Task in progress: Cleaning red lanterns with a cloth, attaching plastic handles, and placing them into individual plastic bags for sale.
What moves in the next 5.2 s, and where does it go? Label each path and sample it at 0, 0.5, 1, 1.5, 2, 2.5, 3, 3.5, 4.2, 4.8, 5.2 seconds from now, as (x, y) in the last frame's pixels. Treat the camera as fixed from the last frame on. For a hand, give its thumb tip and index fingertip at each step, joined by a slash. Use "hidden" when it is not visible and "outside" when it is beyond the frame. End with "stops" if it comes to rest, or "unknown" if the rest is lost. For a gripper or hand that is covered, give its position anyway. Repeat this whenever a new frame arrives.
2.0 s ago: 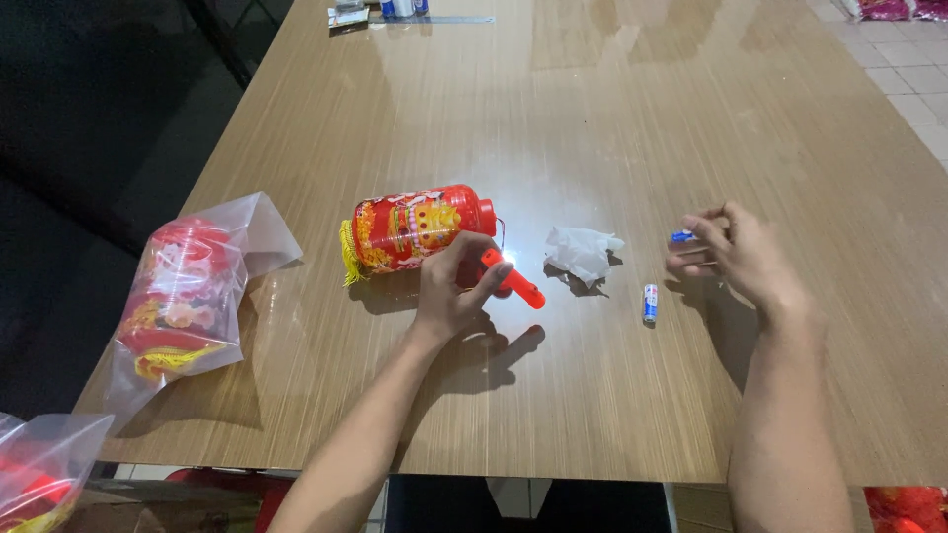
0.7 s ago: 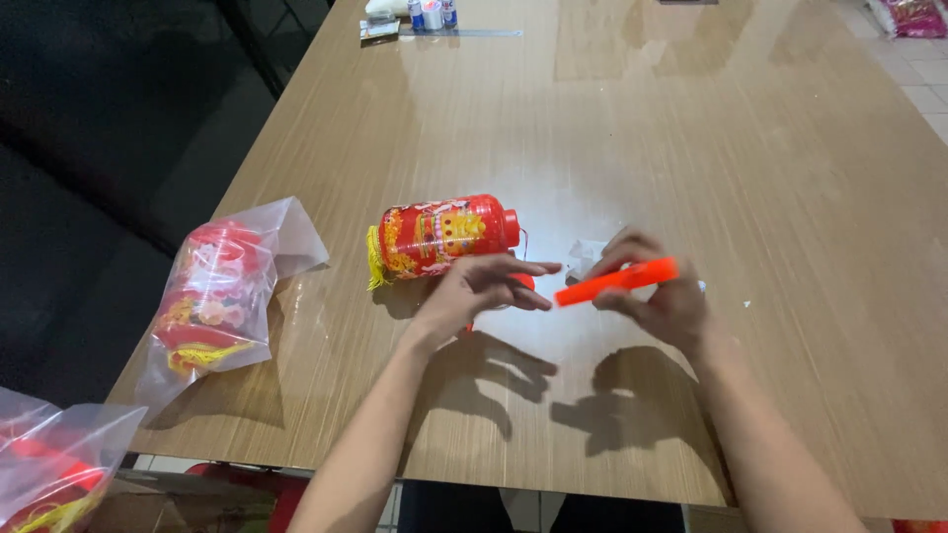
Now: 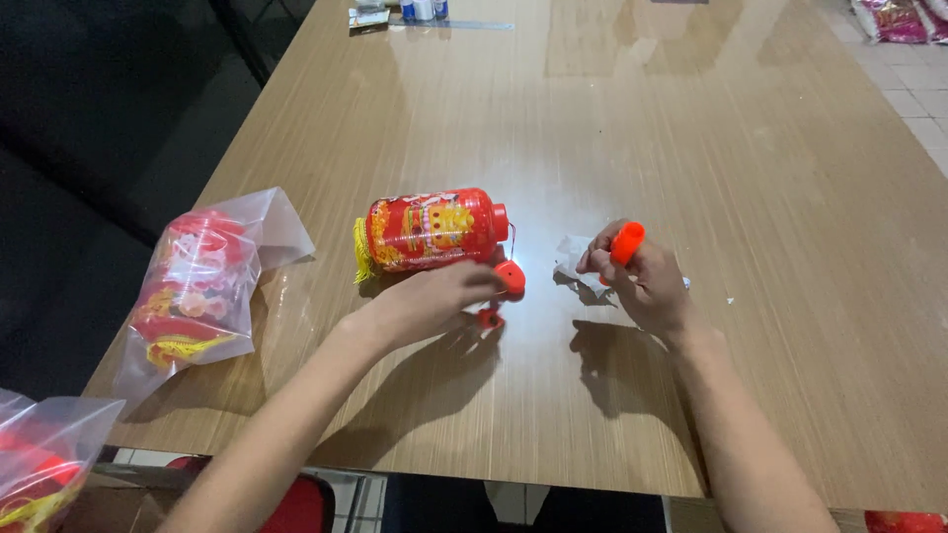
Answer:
red lantern with yellow tassel: (431, 230) (431, 230) (431, 230) (431, 230) (431, 230) (431, 230) (431, 230) (431, 230) (431, 230) (436, 190) (385, 199)
red plastic handle tube: (627, 244) (596, 256) (581, 266) (574, 267) (575, 270) (570, 273) (574, 267) (570, 254) (565, 269) (563, 221) (423, 224)
left hand: (478, 322)/(496, 303) (541, 270)/(545, 238) (526, 269)/(539, 245) (530, 274)/(537, 255) (529, 277)/(537, 256) (527, 277)/(525, 276) (532, 274)/(533, 251) (525, 269)/(518, 249) (522, 277)/(522, 251) (446, 214)/(397, 182) (389, 184)/(351, 188)
right hand: (595, 250)/(595, 260) (579, 263)/(586, 234) (573, 272)/(572, 254) (565, 275)/(567, 260) (562, 277)/(570, 255) (563, 280)/(564, 269) (552, 281)/(559, 226) (586, 261)/(592, 235) (593, 253)/(604, 294) (580, 230)/(547, 240) (413, 238)/(429, 238)

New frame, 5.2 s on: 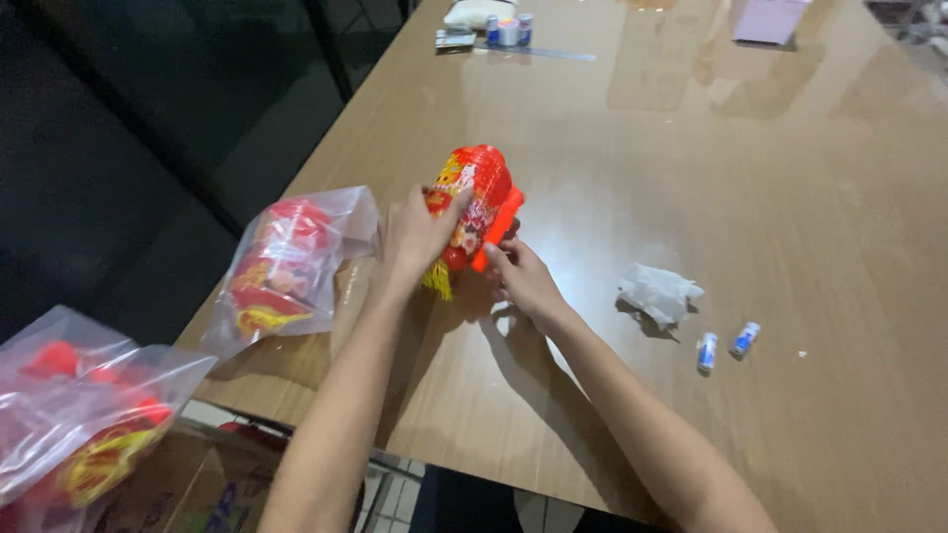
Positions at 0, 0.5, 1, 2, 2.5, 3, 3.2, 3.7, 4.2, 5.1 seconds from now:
red lantern with yellow tassel: (468, 204) (407, 213) (412, 221) stops
red lantern with yellow tassel: hidden hidden hidden outside outside outside outside outside (572, 266) (586, 283)
red plastic handle tube: (496, 232) (431, 252) (446, 249) stops
white wiping cloth: (658, 293) (658, 293) (658, 293) (658, 293) (658, 293) (658, 293) (658, 293) (658, 293) (672, 276) (703, 239)
left hand: (472, 192)/(431, 191) (433, 212)/(370, 196) (554, 337)/(546, 295) outside outside outside outside outside (526, 237)/(565, 251) (561, 231)/(582, 254)
right hand: (481, 245)/(492, 247) (431, 250)/(447, 238) (549, 387)/(545, 363) outside outside outside outside outside (643, 286)/(636, 285) (714, 257)/(727, 234)

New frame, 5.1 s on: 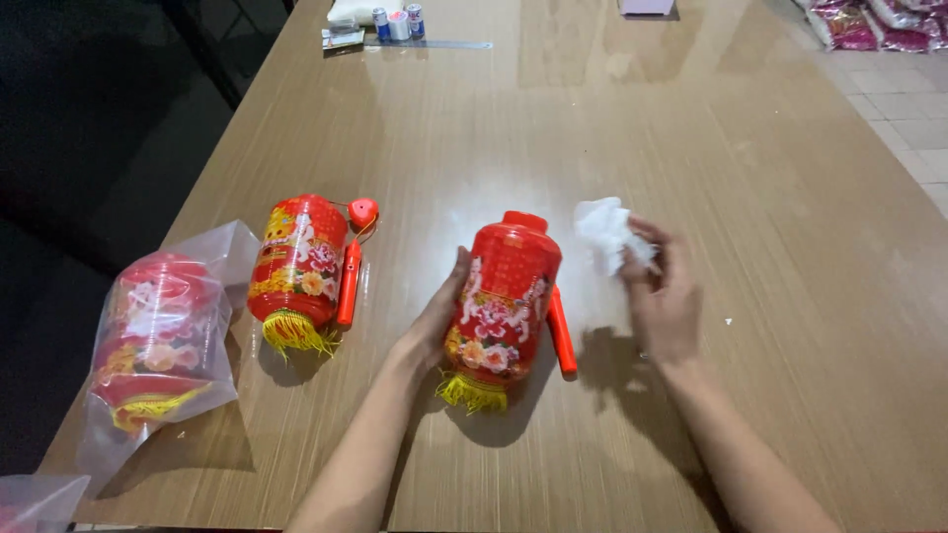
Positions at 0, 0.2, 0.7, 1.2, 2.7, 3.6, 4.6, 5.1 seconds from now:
red lantern with yellow tassel: (504, 303) (513, 297) (531, 310) (497, 286) (484, 278) (517, 300) (529, 313) (530, 324)
white wiping cloth: (613, 234) (504, 324) (503, 346) (495, 368) (550, 311) (513, 332) (594, 268) (596, 270)
left hand: (469, 250)/(502, 264) (464, 262)/(509, 264) (522, 296)/(520, 236) (438, 241)/(506, 243) (432, 237)/(488, 241) (492, 255)/(517, 247) (482, 267)/(532, 279) (486, 273)/(536, 286)
right hand: (627, 251)/(636, 224) (518, 346)/(506, 327) (518, 345)/(496, 326) (517, 382)/(483, 325) (517, 349)/(537, 288) (518, 413)/(493, 327) (575, 338)/(581, 247) (591, 318)/(587, 247)

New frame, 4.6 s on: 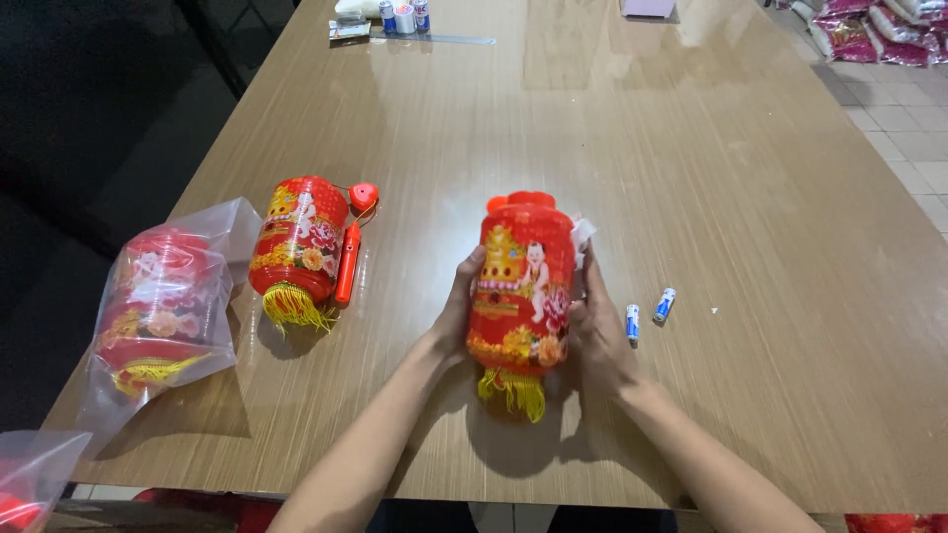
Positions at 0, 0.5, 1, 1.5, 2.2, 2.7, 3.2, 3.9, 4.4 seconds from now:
red lantern with yellow tassel: (521, 287) (523, 299) (499, 274) (530, 331) (531, 328) (518, 288) (506, 274) (487, 239) (505, 241)
white wiping cloth: (582, 237) (585, 241) (518, 279) (587, 267) (604, 278) (548, 265) (567, 256) (511, 304) (523, 319)
left hand: (478, 247)/(527, 263) (482, 254)/(530, 271) (458, 236)/(509, 241) (544, 349)/(550, 228) (525, 355)/(544, 226) (485, 269)/(487, 214) (489, 247)/(497, 213) (453, 234)/(473, 242) (454, 237)/(518, 236)
right hand: (564, 307)/(574, 230) (580, 290)/(581, 230) (532, 367)/(514, 269) (595, 316)/(587, 234) (618, 315)/(597, 265) (545, 331)/(553, 245) (550, 322)/(537, 283) (521, 343)/(498, 302) (537, 322)/(544, 312)

